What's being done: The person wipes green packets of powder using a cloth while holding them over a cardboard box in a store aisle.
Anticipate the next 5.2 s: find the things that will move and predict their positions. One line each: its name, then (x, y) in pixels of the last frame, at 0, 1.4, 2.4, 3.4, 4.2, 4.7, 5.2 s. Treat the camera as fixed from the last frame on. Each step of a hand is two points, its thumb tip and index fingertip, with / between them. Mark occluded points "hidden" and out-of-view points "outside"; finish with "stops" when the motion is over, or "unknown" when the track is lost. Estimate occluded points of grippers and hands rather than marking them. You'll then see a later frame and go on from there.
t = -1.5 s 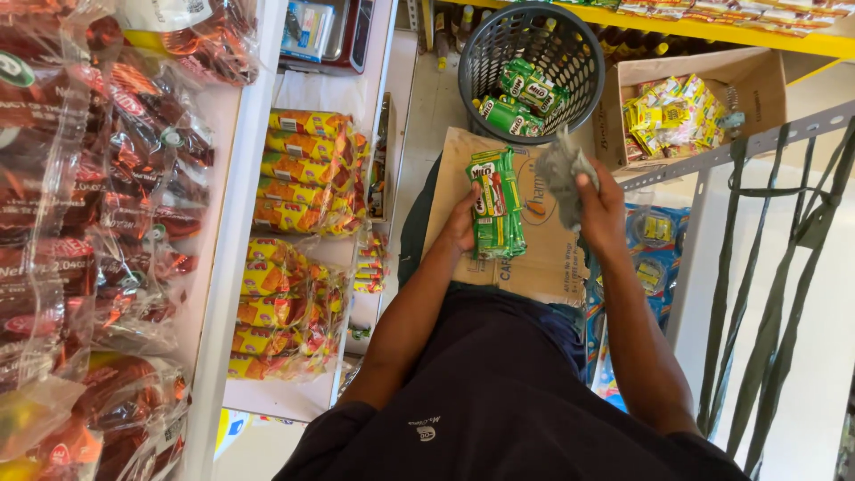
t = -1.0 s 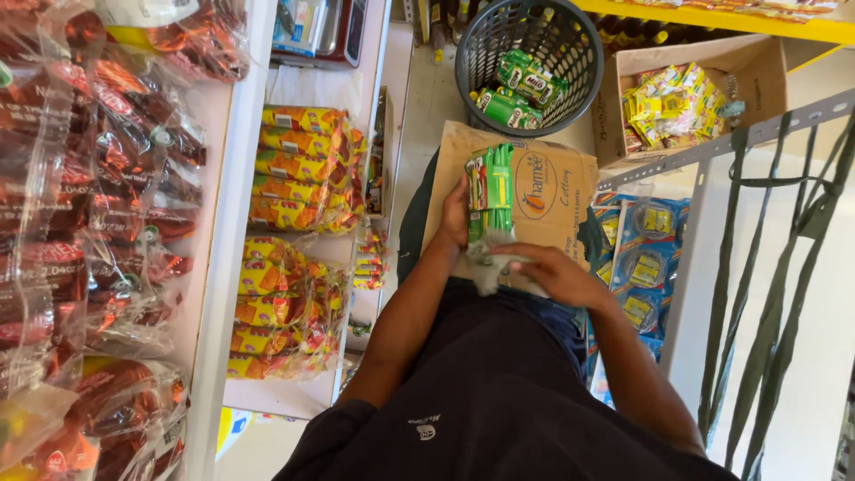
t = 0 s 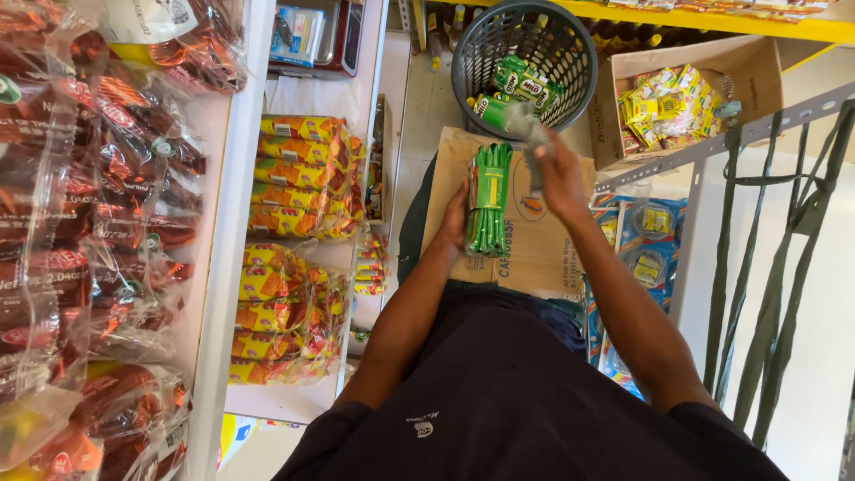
bundle of green Milo packets: (489, 199) (484, 200) (495, 198) (490, 185) (501, 190) (508, 187) (501, 218)
grey-green cloth: (528, 138) (563, 142) (503, 148) (495, 211) (480, 200) (483, 175) (485, 161)
left hand: (467, 180)/(485, 180) (453, 179)/(500, 182) (469, 181)/(508, 187) (467, 184)/(485, 184) (492, 207)/(495, 182) (500, 215)/(498, 181) (486, 209)/(494, 187)
right hand: (535, 149)/(529, 125) (574, 148)/(565, 126) (520, 162)/(516, 140) (506, 235)/(487, 216) (474, 223)/(456, 205) (452, 222)/(460, 184) (497, 162)/(483, 143)

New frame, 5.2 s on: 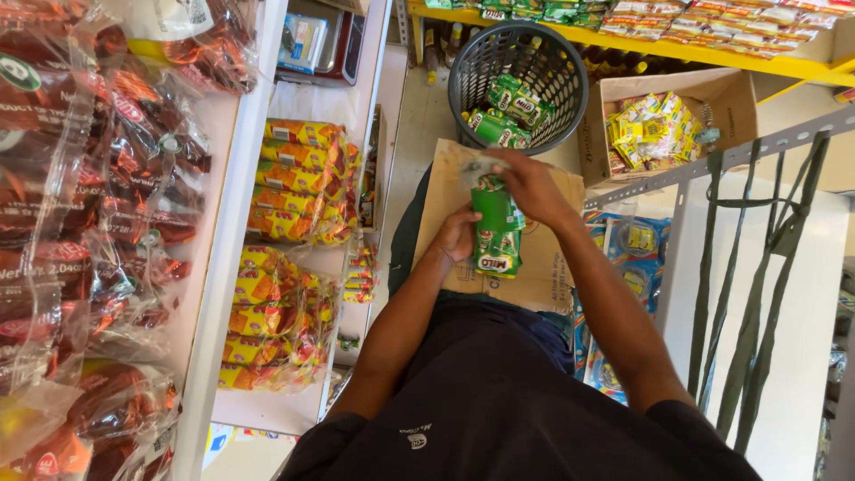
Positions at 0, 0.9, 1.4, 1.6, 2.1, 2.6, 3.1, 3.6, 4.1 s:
bundle of green Milo packets: (497, 227) (493, 222) (477, 204) (475, 209) (482, 207) (479, 206) (484, 210) (473, 208) (474, 194)
grey-green cloth: (484, 171) (524, 177) (476, 228) (515, 240) (469, 251) (485, 259) (537, 171) (477, 289) (503, 211)
left hand: (482, 218)/(491, 196) (477, 208)/(497, 205) (457, 185)/(498, 193) (456, 190)/(483, 195) (454, 179)/(495, 186) (459, 179)/(495, 184) (467, 196)/(493, 202) (459, 183)/(488, 183) (465, 177)/(485, 178)
right hand: (495, 172)/(482, 153) (537, 172)/(531, 157) (488, 248)/(482, 228) (535, 220)/(530, 209) (478, 271)/(469, 248) (481, 256)/(488, 232) (545, 166)/(547, 156) (503, 247)/(496, 246) (544, 171)/(533, 167)

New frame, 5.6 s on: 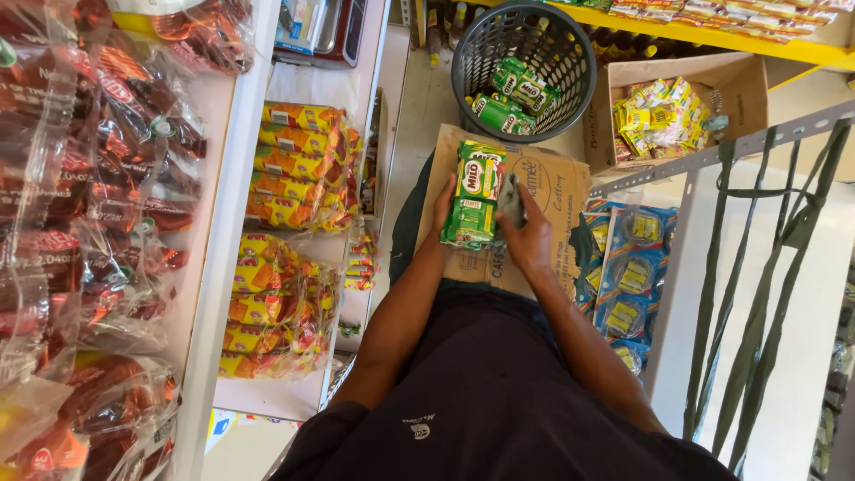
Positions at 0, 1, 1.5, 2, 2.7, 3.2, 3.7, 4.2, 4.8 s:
grey-green cloth: (510, 202) (576, 181) (598, 178) (526, 182) (545, 191) (520, 192) (526, 227) (523, 184) (528, 177)
left hand: (450, 161)/(493, 170) (451, 170)/(500, 175) (453, 169)/(498, 174) (445, 169)/(490, 172) (455, 170)/(479, 164) (447, 168)/(483, 165) (453, 169)/(485, 169) (453, 171)/(481, 167) (450, 168)/(478, 160)
right hand: (497, 214)/(520, 183) (590, 179)/(576, 166) (578, 189)/(602, 180) (536, 189)/(542, 178) (564, 181)/(583, 169) (530, 192)/(528, 185) (535, 197)/(528, 185) (532, 164)/(533, 153) (548, 151)/(553, 143)

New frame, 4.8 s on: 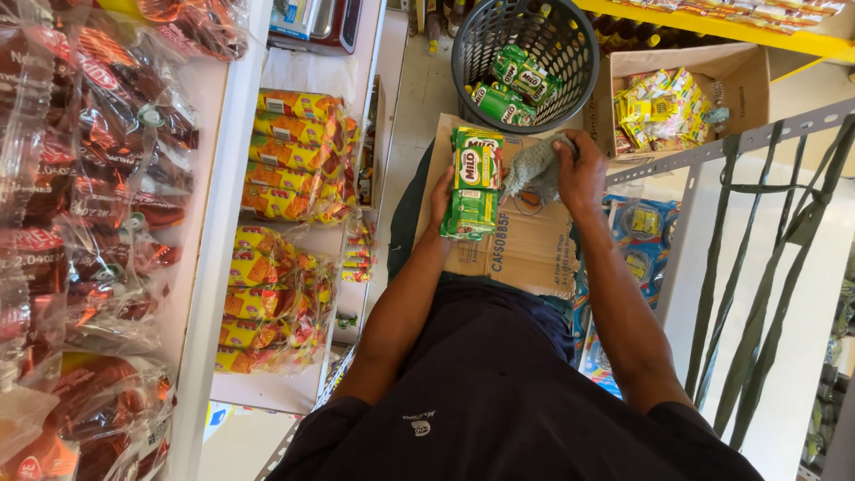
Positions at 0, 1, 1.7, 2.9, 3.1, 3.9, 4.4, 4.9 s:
grey-green cloth: (534, 170) (549, 165) (517, 186) (503, 165) (475, 208) (492, 231) (479, 235) (507, 194)
left hand: (455, 159)/(484, 152) (445, 161)/(492, 160) (449, 158)/(487, 161) (465, 173)/(480, 169) (473, 165)/(486, 162) (467, 174)/(485, 174) (466, 173)/(476, 173) (464, 169)/(486, 168)
right hand: (555, 143)/(560, 136) (562, 158)/(558, 139) (536, 196)/(519, 187) (500, 172)/(508, 155) (474, 219)/(474, 203) (497, 235)/(496, 218) (490, 249)/(481, 230) (515, 208)/(508, 192)

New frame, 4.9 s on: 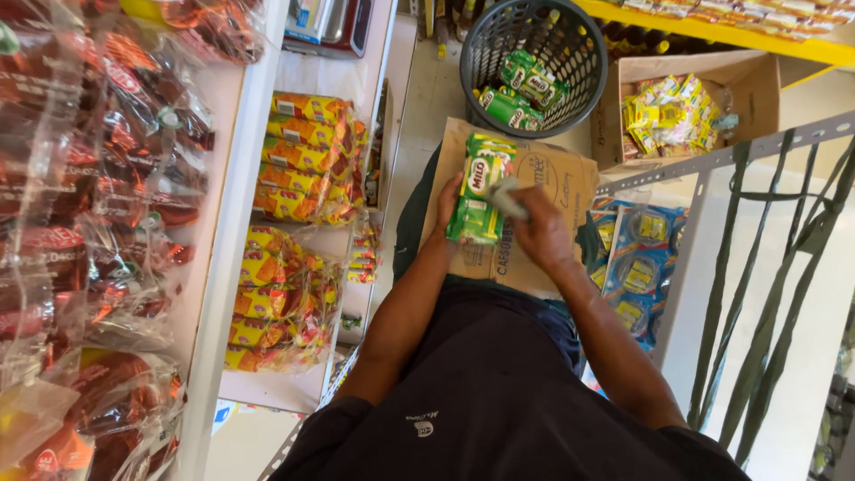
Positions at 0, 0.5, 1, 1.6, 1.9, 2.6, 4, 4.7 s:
bundle of green Milo packets: (482, 190) (501, 193) (494, 201) (492, 200) (490, 198) (501, 206) (484, 191) (489, 193)
grey-green cloth: (506, 199) (552, 166) (535, 202) (538, 178) (507, 170) (518, 144) (463, 275) (563, 443)
left hand: (464, 175)/(486, 174) (475, 182)/(499, 184) (476, 178)/(501, 189) (473, 173)/(499, 184) (476, 170)/(501, 176) (479, 180)/(506, 206) (452, 173)/(497, 182) (465, 178)/(492, 180)
right hand: (514, 213)/(508, 196) (547, 178)/(557, 160) (545, 213)/(542, 188) (553, 180)/(548, 162) (515, 192)/(509, 174) (528, 153)/(523, 139) (470, 262)/(452, 238) (621, 419)/(600, 420)

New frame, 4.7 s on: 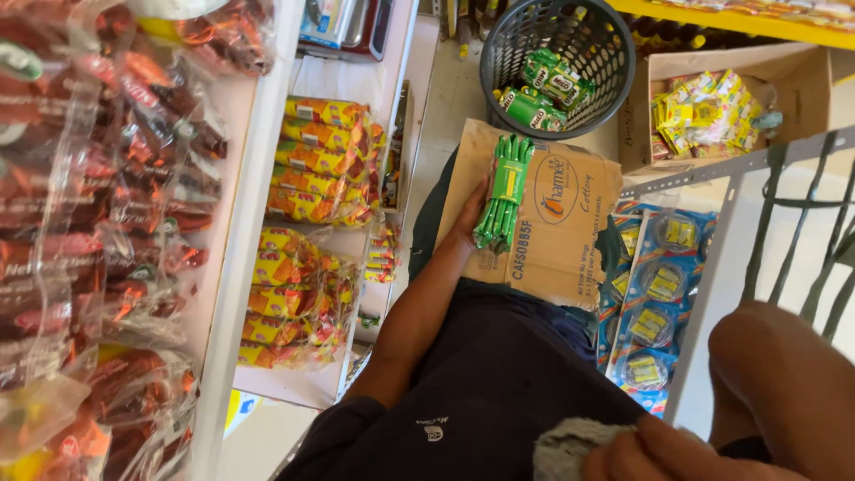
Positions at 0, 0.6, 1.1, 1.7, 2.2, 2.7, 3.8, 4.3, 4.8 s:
bundle of green Milo packets: (505, 194) (505, 193) (496, 195) (496, 194) (503, 197) (511, 206) (514, 212) (512, 203) (508, 200)
grey-green cloth: (577, 449) (519, 382) (498, 190) (499, 180) (556, 177) (534, 154) (537, 173) (523, 188) (556, 230)
left hand: (481, 179)/(509, 181) (492, 180)/(510, 175) (479, 181)/(498, 178) (486, 182)/(509, 178) (486, 174)/(516, 184) (495, 190)/(514, 191) (508, 196)/(523, 193) (505, 188)/(517, 190) (490, 183)/(518, 189)
right hand: (637, 426)/(616, 428) (539, 410)/(501, 406) (501, 211)/(492, 194) (511, 197)/(514, 187) (574, 167)/(580, 158) (551, 164)/(536, 146) (541, 188)/(532, 161) (535, 203)/(519, 182) (580, 230)/(577, 209)

